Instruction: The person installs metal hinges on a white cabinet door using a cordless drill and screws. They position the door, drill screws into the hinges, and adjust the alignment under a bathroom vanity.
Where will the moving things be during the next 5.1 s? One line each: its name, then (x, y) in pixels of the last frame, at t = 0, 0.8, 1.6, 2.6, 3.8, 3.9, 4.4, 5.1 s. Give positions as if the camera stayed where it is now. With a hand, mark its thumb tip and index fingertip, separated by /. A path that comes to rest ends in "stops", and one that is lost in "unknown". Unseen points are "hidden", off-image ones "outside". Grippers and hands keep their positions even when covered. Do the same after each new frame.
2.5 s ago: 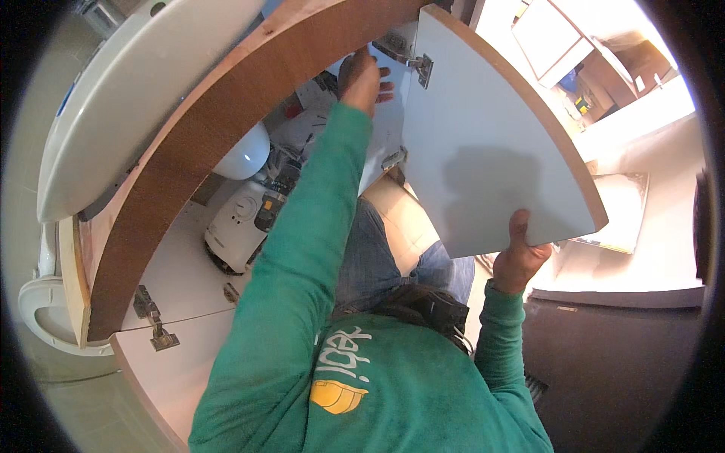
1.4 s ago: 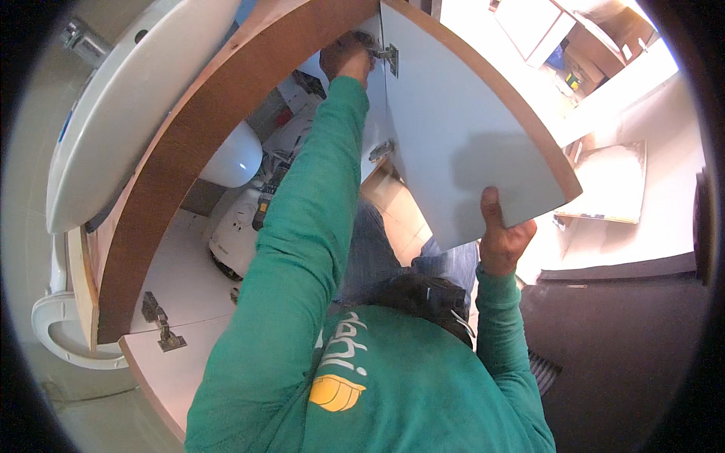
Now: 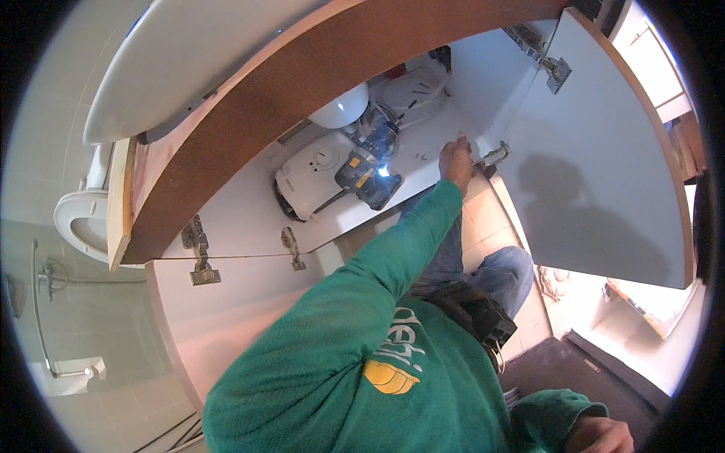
white cabinet door with wood edge: (595, 170) (595, 170) (582, 177) (579, 180) (587, 183) (587, 182) (588, 182) (584, 171)
left hand: (463, 135)/(469, 146) (479, 127)/(471, 125) (505, 27)/(511, 33) (494, 23)/(496, 34) (518, 42)/(507, 35) (517, 40)/(505, 34) (511, 37)/(502, 32) (448, 228)/(431, 222)

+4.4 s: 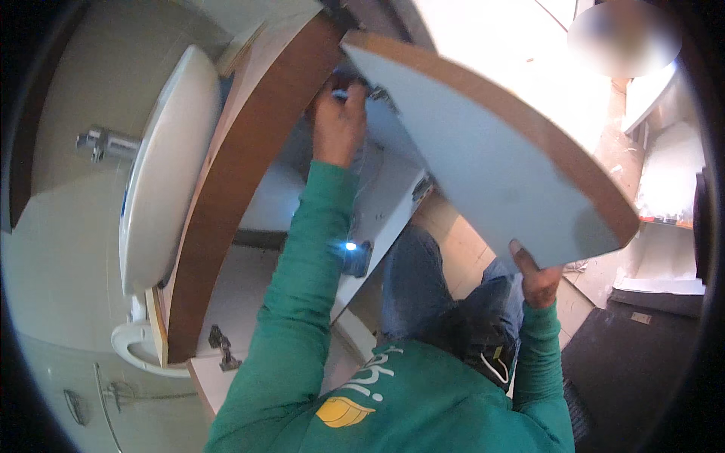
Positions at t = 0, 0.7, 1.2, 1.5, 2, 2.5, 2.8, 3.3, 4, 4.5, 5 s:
white cabinet door with wood edge: (498, 159) (485, 152) (492, 143) (483, 150) (497, 146) (502, 141) (500, 140) (503, 143) (503, 147) (491, 143) (488, 142)
gray and yellow cordless drill: (353, 256) (353, 256) (332, 246) (339, 239) (397, 200) (421, 184) (443, 175) (439, 170) (442, 156) (405, 197) (320, 211)
left hand: (354, 87)/(350, 85) (405, 270)/(389, 271) (350, 252)/(347, 244) (357, 246)/(357, 242) (414, 225)/(376, 194) (442, 216)/(399, 178) (452, 214)/(412, 178) (454, 208)/(414, 179) (453, 203)/(417, 174) (436, 212)/(393, 187) (342, 206)/(344, 203)
right hand: (512, 247)/(519, 239) (529, 236)/(540, 215) (550, 230)/(553, 215) (545, 225)/(554, 203) (544, 224)/(554, 201) (549, 225)/(556, 201) (544, 227)/(554, 203) (542, 229)/(550, 205) (543, 227)/(546, 216) (549, 210)/(550, 203) (561, 191)/(570, 182)

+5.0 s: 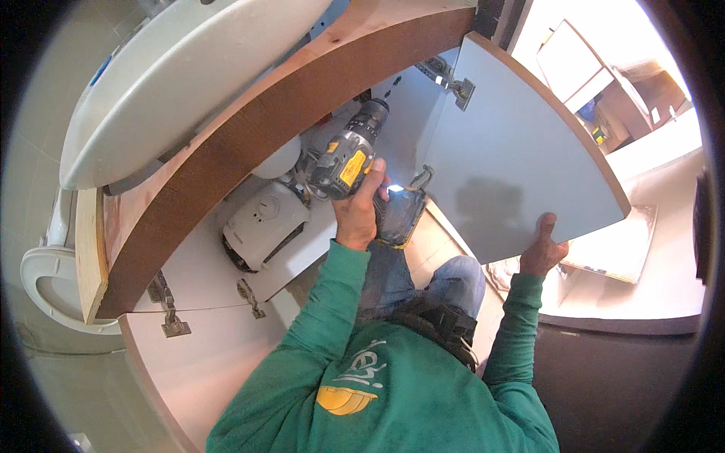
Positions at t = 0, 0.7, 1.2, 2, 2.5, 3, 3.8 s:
gray and yellow cordless drill: (351, 161) (360, 135) (357, 132) (346, 141) (354, 127) stops
left hand: (382, 164)/(378, 163) (393, 147)/(390, 143) (390, 148)/(388, 133) (377, 157)/(372, 146) (383, 139)/(383, 134) stops
right hand: (548, 214)/(548, 212) (536, 231)/(535, 227) (540, 229)/(537, 225) (540, 228)/(536, 224) (543, 228)/(539, 224) (546, 228)/(546, 222) (557, 223)/(547, 224)

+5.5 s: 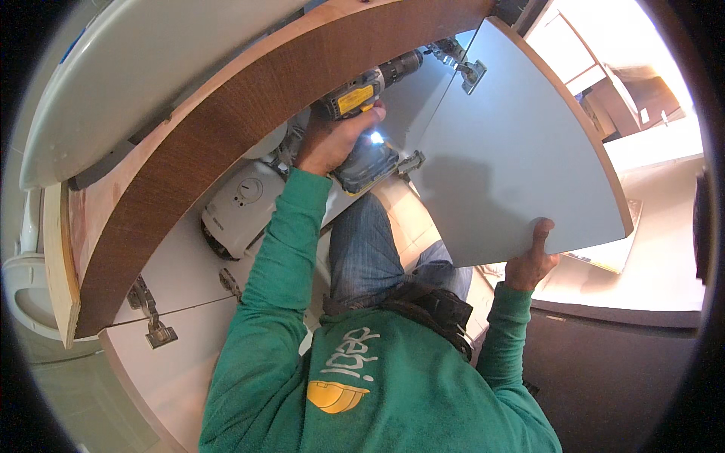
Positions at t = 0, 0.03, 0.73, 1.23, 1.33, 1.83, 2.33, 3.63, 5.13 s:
gray and yellow cordless drill: (356, 96) (356, 96) (358, 97) (360, 103) (361, 103) (361, 100) (356, 105) (286, 200) (286, 199)
left hand: (382, 112)/(377, 109) (383, 112)/(377, 109) (385, 113)/(377, 109) (391, 121)/(385, 120) (391, 120)/(384, 121) (391, 120)/(380, 120) (381, 124)/(378, 118) (303, 204)/(278, 199) (452, 51)/(435, 47)

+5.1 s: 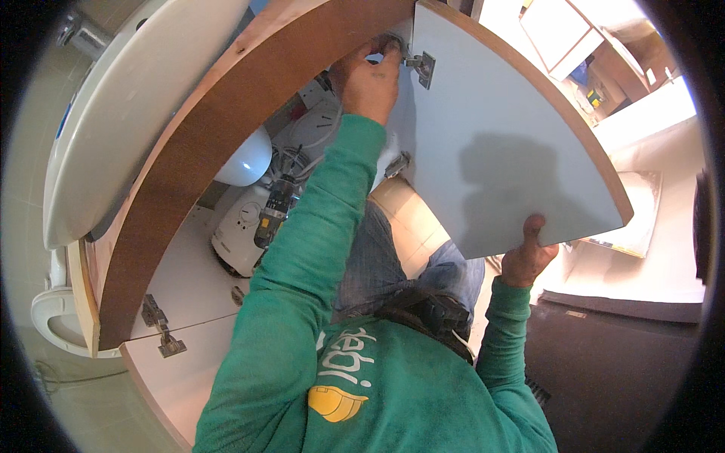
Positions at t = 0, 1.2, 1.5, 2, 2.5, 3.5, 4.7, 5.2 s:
white cabinet door with wood edge: (501, 142) (508, 135) (512, 134) (512, 133) (519, 133) (511, 140) (496, 146) (495, 146)
left hand: (399, 47)/(386, 46) (423, 134)/(401, 116) (433, 143)/(405, 124) (434, 136)/(409, 120) (432, 135)/(409, 120) (408, 54)/(407, 48) (308, 225)/(283, 227) (304, 216)/(294, 208)
right hand: (538, 214)/(535, 204) (560, 209)/(547, 204) (565, 197)/(549, 208) (564, 194)/(547, 215) (573, 196)/(556, 206) (566, 199)/(563, 185) (564, 188)/(561, 177) (560, 187)/(560, 174)

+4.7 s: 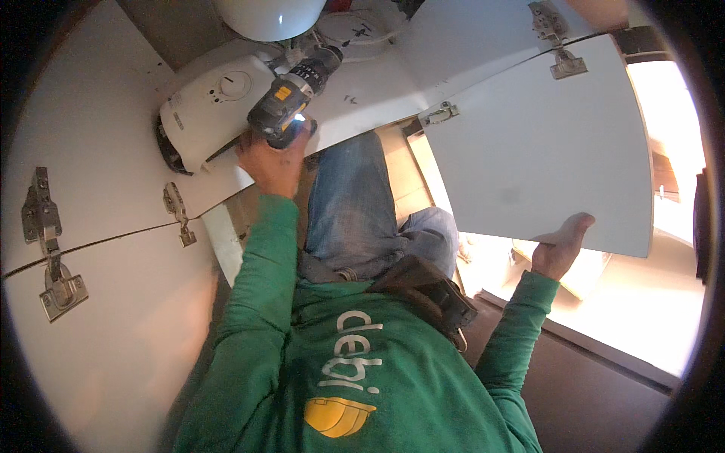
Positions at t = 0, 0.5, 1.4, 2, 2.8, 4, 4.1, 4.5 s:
gray and yellow cordless drill: (285, 102) (291, 96) (444, 33) (442, 33) (464, 17) (456, 12) (458, 13) (450, 14)
left hand: (305, 128)/(269, 119) (314, 113)/(300, 100) (475, 58)/(469, 55) (472, 52)/(463, 58) (484, 38)/(463, 23) (474, 34)/(453, 34) (475, 34)/(452, 35) (465, 46)/(449, 32)

